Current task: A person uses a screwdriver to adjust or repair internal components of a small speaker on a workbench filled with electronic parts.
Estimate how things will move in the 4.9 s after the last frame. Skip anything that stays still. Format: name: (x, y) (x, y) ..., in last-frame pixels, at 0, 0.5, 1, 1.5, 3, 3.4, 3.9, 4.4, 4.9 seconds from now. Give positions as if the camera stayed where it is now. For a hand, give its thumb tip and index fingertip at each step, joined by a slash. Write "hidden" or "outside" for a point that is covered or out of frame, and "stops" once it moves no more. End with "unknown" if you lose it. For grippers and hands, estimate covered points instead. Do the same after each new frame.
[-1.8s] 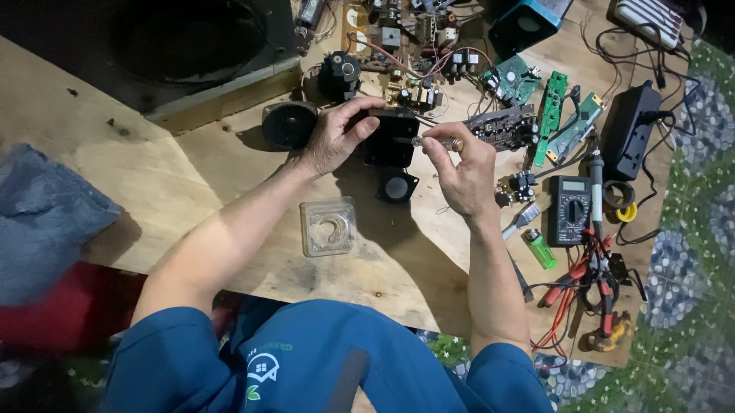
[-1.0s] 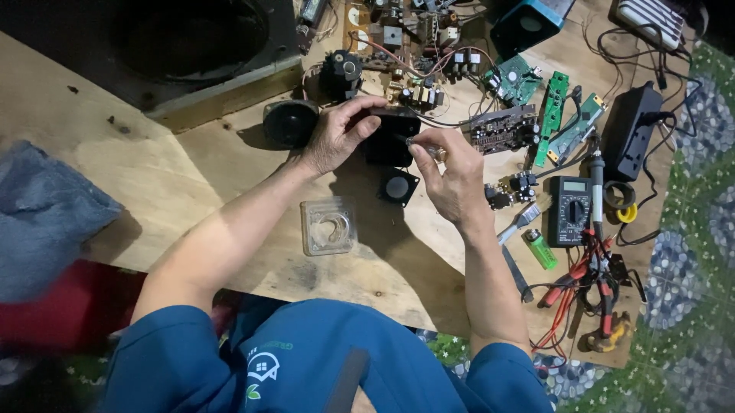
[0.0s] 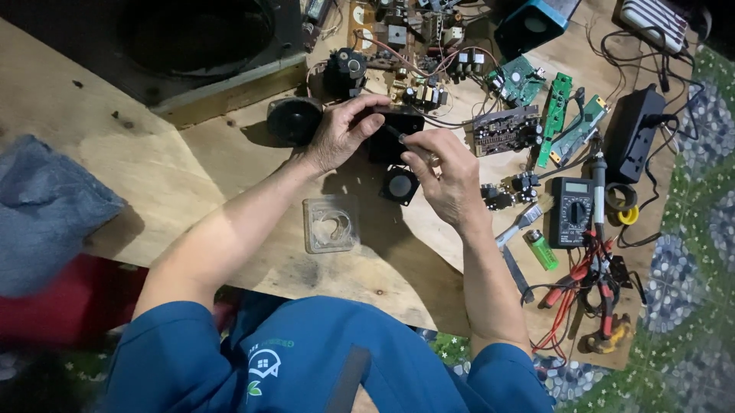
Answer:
clear-handled screwdriver: (413, 147) (406, 149) (405, 155) (422, 151) (418, 172) (393, 183) (404, 182) (454, 170) (458, 146)
right hand: (402, 153)/(403, 141) (390, 154)/(393, 141) (395, 164)/(396, 149) (420, 158)/(421, 146) (406, 168)/(407, 163) (385, 202)/(387, 195) (392, 184)/(402, 177) (448, 176)/(446, 164) (454, 152)/(460, 140)

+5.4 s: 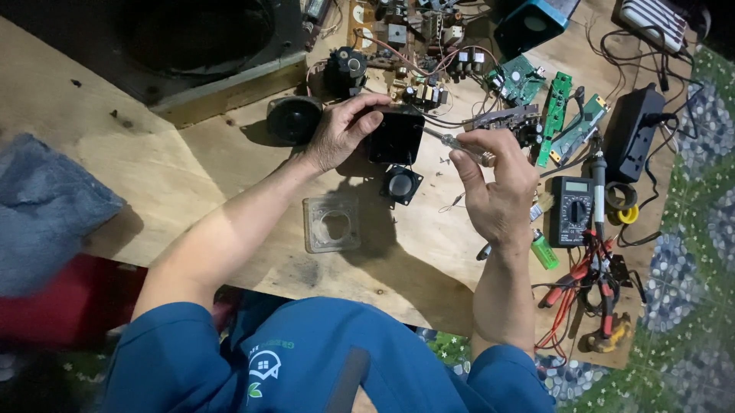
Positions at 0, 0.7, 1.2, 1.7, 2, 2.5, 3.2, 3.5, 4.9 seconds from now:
clear-handled screwdriver: (458, 145) (453, 150) (449, 153) (451, 168) (447, 169) (448, 168) (438, 176) (443, 171) (419, 138)
right hand: (454, 148)/(459, 137) (444, 154)/(454, 145) (441, 157)/(450, 148) (442, 172)/(448, 163) (437, 172)/(443, 163) (437, 169)/(442, 162) (431, 183)/(435, 177) (430, 171)/(449, 169) (410, 144)/(417, 131)

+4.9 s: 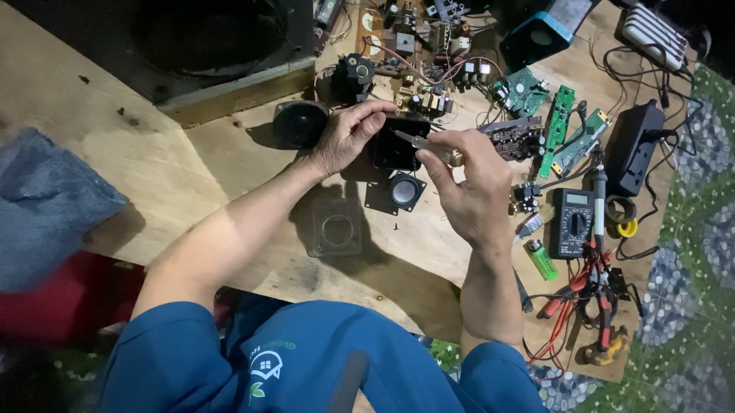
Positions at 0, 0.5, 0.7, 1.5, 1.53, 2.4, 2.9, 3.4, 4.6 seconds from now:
clear-handled screwdriver: (427, 146) (416, 152) (428, 155) (435, 146) (435, 146) (405, 148) (437, 148) (438, 153) (433, 158)
right hand: (418, 152)/(425, 139) (414, 166)/(414, 153) (419, 165)/(422, 153) (418, 150)/(416, 137) (418, 150)/(416, 136) (397, 158)/(393, 146) (428, 159)/(424, 144) (428, 159)/(422, 146) (424, 164)/(422, 154)

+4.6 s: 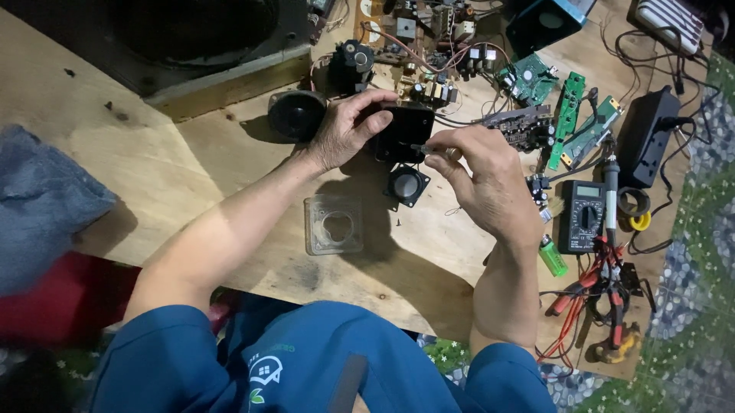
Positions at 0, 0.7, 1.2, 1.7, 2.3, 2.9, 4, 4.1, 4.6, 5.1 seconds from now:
clear-handled screwdriver: (435, 150) (442, 149) (437, 145) (428, 144) (425, 141) (419, 134) (437, 142) (433, 142) (444, 142) (430, 142)
right hand: (425, 157)/(423, 146) (435, 153)/(433, 144) (430, 149)/(429, 141) (420, 149)/(419, 140) (416, 144)/(414, 136) (411, 143)/(410, 130) (428, 144)/(428, 135) (424, 147)/(422, 137) (437, 144)/(437, 133) (422, 146)/(422, 135)

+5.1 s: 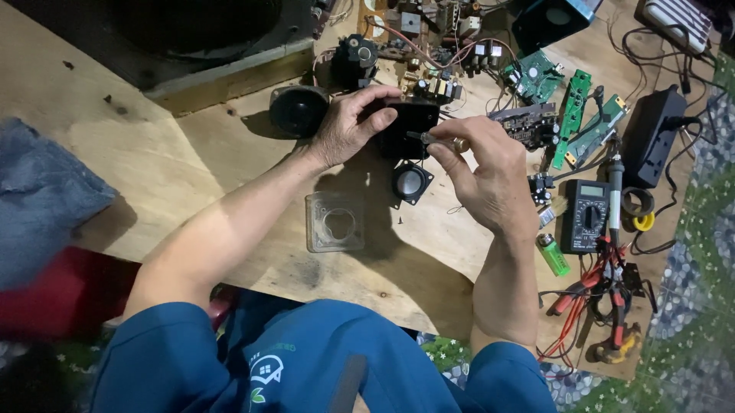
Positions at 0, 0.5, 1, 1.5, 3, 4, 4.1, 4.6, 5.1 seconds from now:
clear-handled screwdriver: (435, 140) (416, 152) (407, 145) (414, 162) (438, 124) (453, 132) (448, 134) (450, 143) (453, 144)
right hand: (428, 143)/(427, 132) (411, 156)/(409, 145) (400, 152)/(395, 139) (405, 168)/(399, 157) (428, 133)/(424, 116) (442, 146)/(439, 130) (437, 145)/(433, 131) (439, 151)/(437, 135) (445, 152)/(442, 136)

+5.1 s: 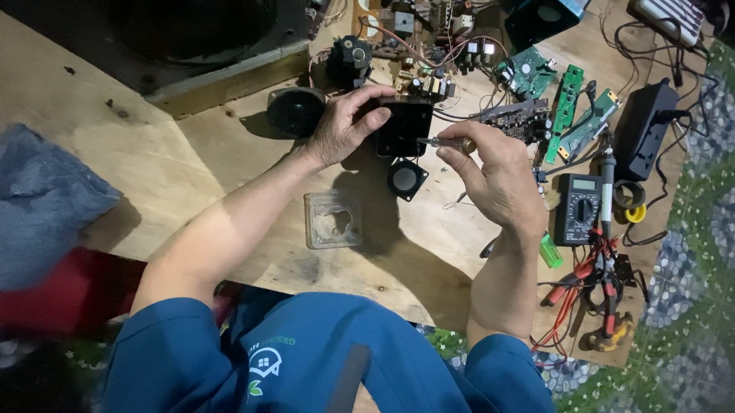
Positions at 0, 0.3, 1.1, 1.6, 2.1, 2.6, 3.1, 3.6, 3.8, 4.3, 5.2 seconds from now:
clear-handled screwdriver: (446, 142) (442, 140) (423, 157) (404, 143) (407, 142) (410, 140) (410, 137) (413, 124) (414, 123) (443, 122) (441, 117)
left hand: (388, 110)/(396, 92) (388, 109)/(394, 91) (389, 109)/(395, 91) (387, 110)/(394, 92) (388, 111)/(394, 91) (387, 110)/(395, 91) (376, 99)/(395, 92) (377, 98)/(395, 90) (382, 104)/(394, 91) stops
right hand: (437, 149)/(435, 135) (434, 147)/(432, 131) (414, 165)/(413, 150) (400, 155)/(395, 140) (399, 151)/(395, 133) (405, 146)/(402, 131) (410, 155)/(403, 136) (413, 139)/(410, 121) (407, 131)/(404, 113) (430, 128)/(434, 112) (430, 121)/(432, 106)

